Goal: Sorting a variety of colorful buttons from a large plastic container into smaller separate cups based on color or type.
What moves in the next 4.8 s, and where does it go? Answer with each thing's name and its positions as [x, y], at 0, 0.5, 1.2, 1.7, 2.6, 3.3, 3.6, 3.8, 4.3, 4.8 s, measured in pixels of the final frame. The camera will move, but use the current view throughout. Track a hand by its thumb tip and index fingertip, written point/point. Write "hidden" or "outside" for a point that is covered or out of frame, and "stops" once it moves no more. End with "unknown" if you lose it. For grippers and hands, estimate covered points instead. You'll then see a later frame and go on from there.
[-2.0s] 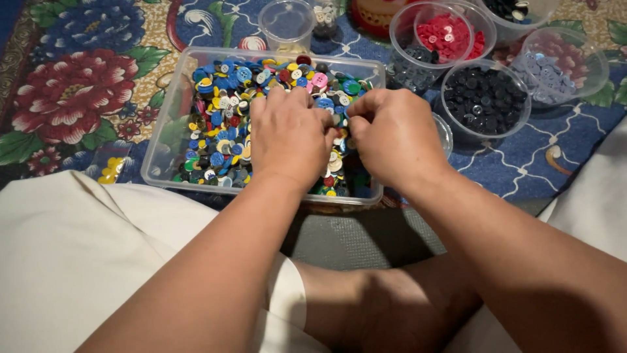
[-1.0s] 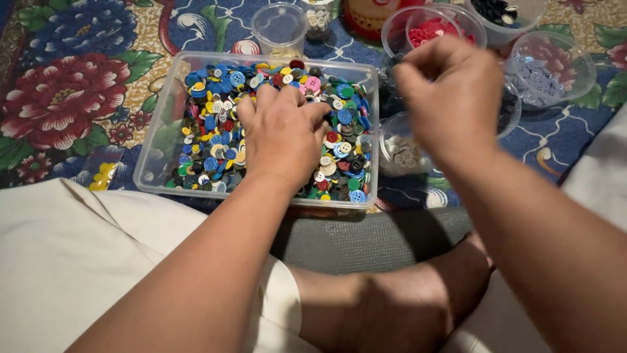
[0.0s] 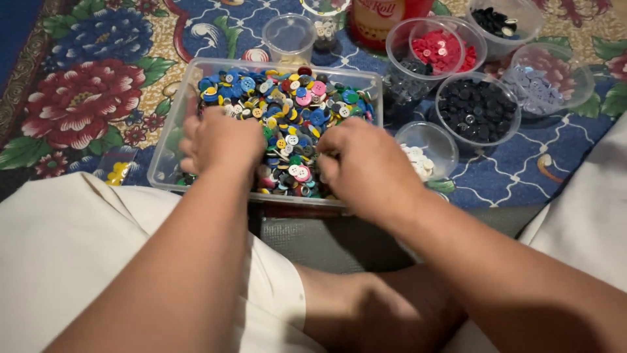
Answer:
left hand: [247, 124]/[224, 113] [266, 117]/[245, 110] [312, 111]/[300, 93] [218, 146]/[220, 141] [272, 186]/[257, 181] [229, 161]/[233, 154] [232, 176]/[223, 171] [247, 187]/[232, 185] [247, 148]/[244, 157] [267, 149]/[270, 143]
right hand: [327, 160]/[322, 155] [313, 188]/[304, 182] [317, 191]/[322, 194] [311, 186]/[307, 184] [295, 219]/[302, 203] [297, 229]/[297, 190] [298, 228]/[298, 190] [299, 228]/[299, 195] [302, 227]/[302, 198] [304, 226]/[301, 195]

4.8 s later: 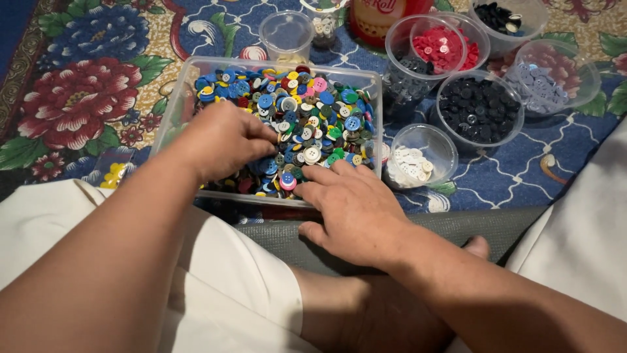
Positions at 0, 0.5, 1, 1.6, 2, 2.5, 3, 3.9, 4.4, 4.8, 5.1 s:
dark gray button: hidden hidden [281, 125] [311, 145] [309, 141] hidden hidden hidden hidden hidden hidden
left hand: [269, 151]/[273, 144] [279, 151]/[277, 151] [274, 124]/[278, 132] [301, 149]/[293, 114] [306, 137]/[301, 106] [359, 179]/[365, 164] [302, 153]/[305, 151] [333, 123]/[337, 103] [340, 120]/[344, 109] [345, 112]/[343, 120] [322, 123]/[319, 136]
right hand: [306, 228]/[303, 197] [306, 229]/[305, 200] [300, 186]/[299, 181] [322, 145]/[323, 153] [316, 150]/[313, 141] [457, 39]/[451, 29] [327, 184]/[322, 179] [318, 189]/[319, 191] [321, 194]/[322, 195] [324, 197]/[323, 196] [339, 169]/[331, 161]

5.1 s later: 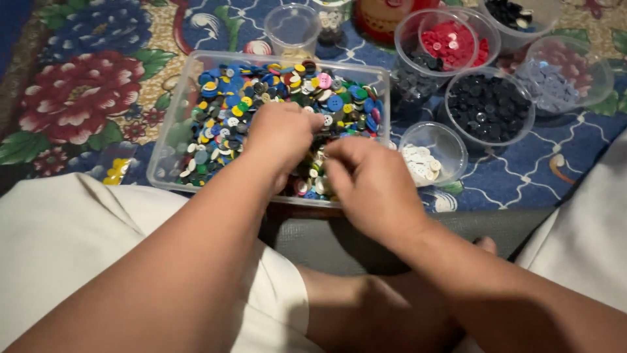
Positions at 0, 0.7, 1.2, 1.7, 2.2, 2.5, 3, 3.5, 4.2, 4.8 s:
left hand: [318, 122]/[316, 135] [292, 134]/[297, 135] [294, 125]/[291, 99] [267, 121]/[268, 121] [246, 111]/[254, 115] [264, 133]/[271, 127] [286, 168]/[288, 169] [322, 191]/[307, 199] [235, 148]/[232, 141] [247, 99]/[246, 109]
right hand: [335, 169]/[327, 161] [443, 51]/[442, 52] [358, 107]/[356, 109] [320, 181]/[329, 186] [323, 181]/[332, 185] [323, 180]/[330, 184] [321, 181]/[332, 189] [319, 184]/[330, 193] [319, 178]/[332, 194] [318, 160]/[316, 173]

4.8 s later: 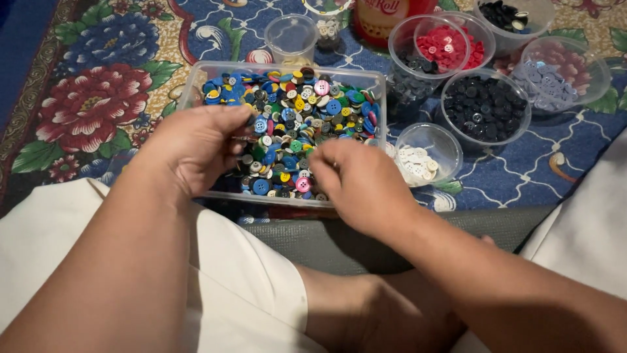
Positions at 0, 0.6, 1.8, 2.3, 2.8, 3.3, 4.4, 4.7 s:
dark gray button: [251, 118] [312, 145] [435, 53] hidden hidden hidden hidden hidden
dark gray button: hidden hidden hidden hidden [284, 119] [301, 121] [434, 62] hidden
left hand: [251, 107]/[251, 116] [307, 145]/[302, 143] [216, 138]/[214, 145] [244, 135]/[246, 137] [266, 114]/[271, 118] [288, 117]/[295, 133] [235, 152]/[225, 158] [206, 130]/[214, 136]
right hand: [319, 164]/[318, 177] [328, 146]/[320, 151] [447, 47]/[442, 54] [442, 53]/[447, 42] [308, 124]/[301, 103] [313, 123]/[307, 135] [447, 60]/[444, 60] [435, 61]/[425, 58]

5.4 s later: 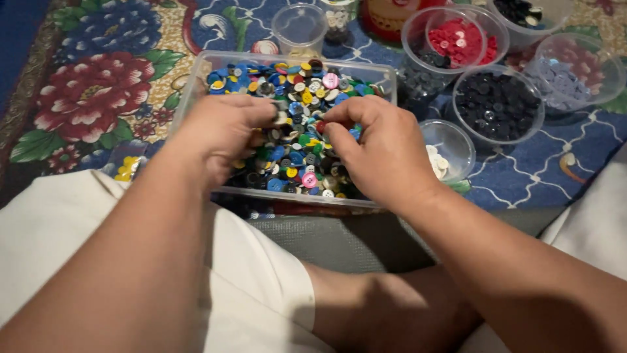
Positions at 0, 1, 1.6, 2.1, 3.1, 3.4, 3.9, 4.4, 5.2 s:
dark gray button: [281, 106] [325, 109] hidden hidden hidden hidden hidden hidden hidden
dark gray button: hidden hidden hidden hidden [318, 105] [319, 102] [331, 105] hidden hidden
left hand: [272, 111]/[278, 108] [308, 107]/[312, 103] [312, 121]/[316, 109] [260, 108]/[253, 100] [305, 98]/[313, 106] [306, 96]/[313, 103] [299, 98]/[305, 97] [229, 115]/[233, 110] [293, 143]/[297, 133]
right hand: [333, 128]/[328, 129] [339, 109]/[334, 112] [366, 95]/[359, 100] [476, 31]/[458, 31] [341, 103]/[334, 97] [341, 101]/[339, 98] [348, 105]/[345, 92] [454, 39]/[459, 23] [333, 164]/[323, 138]

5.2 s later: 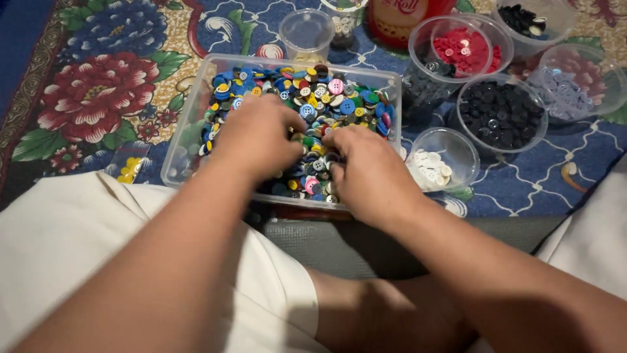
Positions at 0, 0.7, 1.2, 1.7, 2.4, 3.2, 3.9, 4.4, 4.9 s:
left hand: [296, 145]/[300, 135] [251, 141]/[259, 142] [283, 116]/[280, 110] [313, 136]/[311, 142] [345, 174]/[346, 160] [259, 126]/[265, 120] [261, 135]/[278, 131] [288, 133]/[289, 132] [294, 111]/[300, 119]
right hand: [336, 167]/[326, 141] [331, 176]/[323, 166] [332, 173]/[326, 163] [333, 156]/[332, 132] [371, 128]/[366, 108] [345, 163]/[334, 160] [338, 167]/[335, 155] [318, 183]/[317, 167] [331, 158]/[325, 148]

